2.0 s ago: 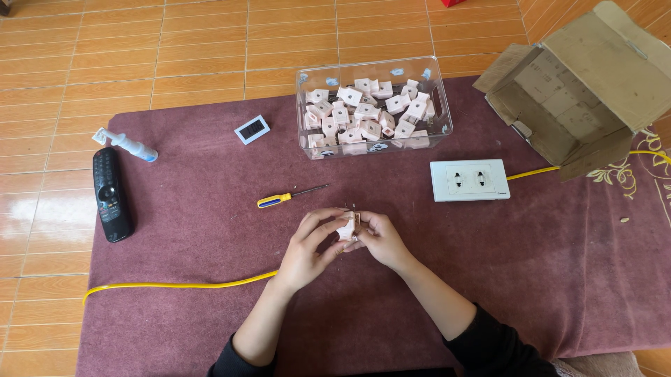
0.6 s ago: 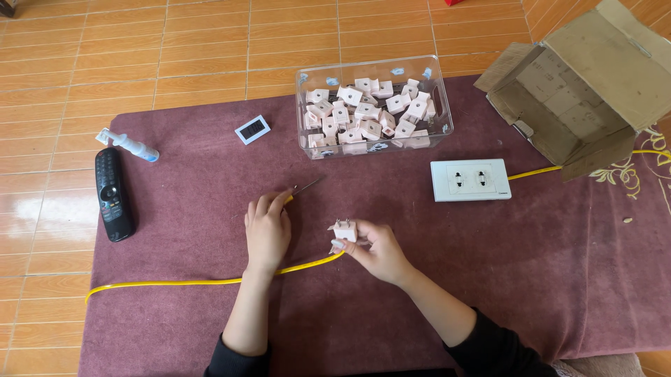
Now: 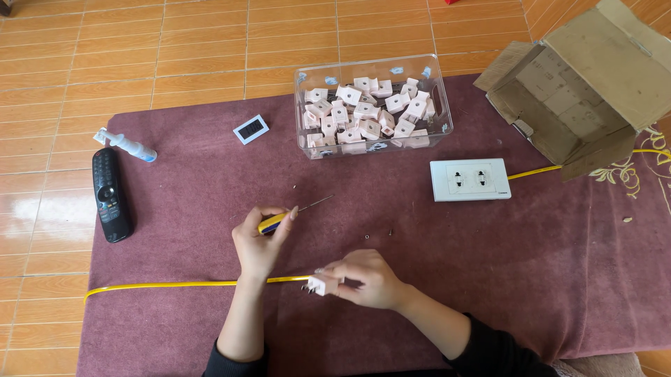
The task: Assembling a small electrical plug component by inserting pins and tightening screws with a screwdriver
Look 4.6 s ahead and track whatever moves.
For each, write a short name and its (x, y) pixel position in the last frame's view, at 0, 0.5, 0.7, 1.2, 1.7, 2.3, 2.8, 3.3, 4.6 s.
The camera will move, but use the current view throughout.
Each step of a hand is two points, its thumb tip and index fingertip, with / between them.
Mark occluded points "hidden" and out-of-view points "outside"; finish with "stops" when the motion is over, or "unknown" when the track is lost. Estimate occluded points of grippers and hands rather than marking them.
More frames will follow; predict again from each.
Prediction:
yellow and blue screwdriver: (289, 216) (293, 219) (294, 220) (305, 218) (321, 226) (350, 247) (333, 221) (297, 215) (306, 215)
pale pink plug with yellow cord: (322, 284) (315, 300) (315, 301) (315, 297) (314, 300) (313, 301) (315, 292) (356, 208) (349, 226)
small metal screw: (390, 232) (390, 232) (390, 232) (390, 232) (390, 232) (390, 232) (378, 205) hidden hidden
left hand: (293, 213)/(284, 211) (303, 215)/(297, 213) (304, 215)/(298, 213) (311, 219)/(305, 212) (323, 228)/(321, 222) (349, 255)/(353, 242) (335, 234)/(335, 221) (281, 210)/(294, 208) (297, 206)/(305, 208)
right hand: (327, 282)/(327, 270) (321, 300)/(319, 290) (322, 300)/(318, 290) (321, 298)/(318, 289) (323, 300)/(317, 292) (321, 301)/(315, 293) (322, 294)/(317, 283) (352, 216)/(351, 208) (349, 232)/(349, 227)

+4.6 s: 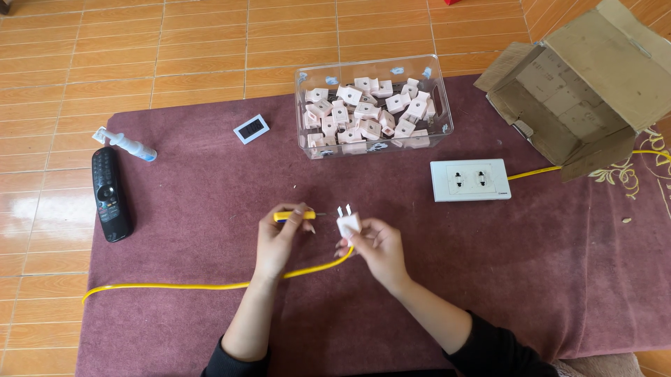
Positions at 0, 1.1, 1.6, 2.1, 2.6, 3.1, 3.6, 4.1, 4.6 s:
pale pink plug with yellow cord: (349, 225) (368, 203) (356, 211) (358, 211) (363, 207) (383, 194) (363, 207) (352, 216) (367, 204)
tiny metal nut: hidden (344, 202) (341, 206) (337, 210) (334, 214) (334, 214) (339, 213) hidden hidden
right hand: (349, 231)/(349, 227) (367, 208)/(364, 205) (356, 216)/(348, 213) (356, 215)/(351, 214) (361, 211)/(356, 211) (381, 196)/(379, 200) (363, 212)/(363, 211) (353, 222)/(349, 219) (363, 212)/(360, 208)

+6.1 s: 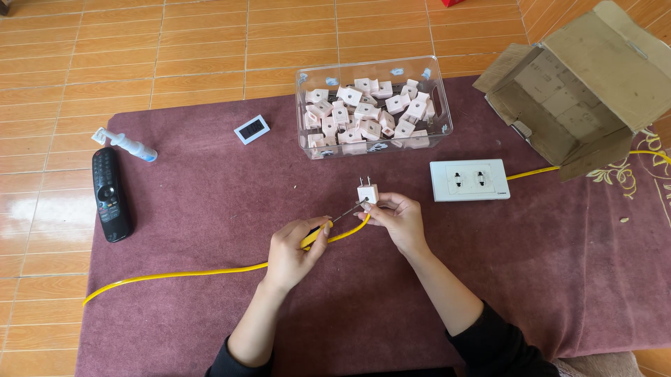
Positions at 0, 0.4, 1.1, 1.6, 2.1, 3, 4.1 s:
left hand: (325, 230)/(327, 222) (321, 224)/(326, 221) (317, 218)/(315, 197) (328, 225)/(335, 205) (325, 225)/(332, 212) (326, 225)/(329, 214) (327, 227)/(338, 219)

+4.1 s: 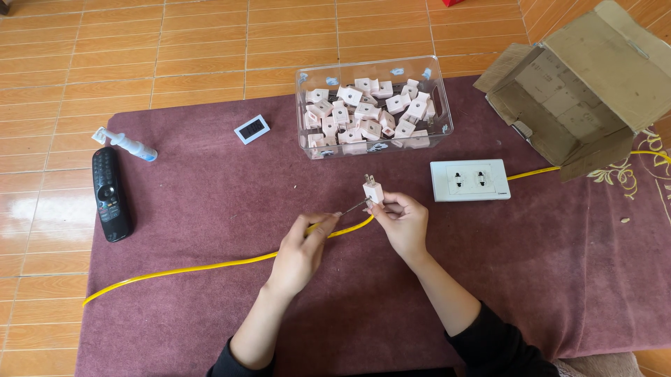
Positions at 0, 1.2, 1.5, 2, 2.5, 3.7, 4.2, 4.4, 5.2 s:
left hand: (328, 227)/(339, 220) (315, 214)/(323, 210) (324, 223)/(331, 213) (311, 213)/(322, 207) (322, 221)/(326, 214) (328, 227)/(333, 220) (328, 224)/(330, 216) (331, 227)/(335, 217) (326, 228)/(336, 219)

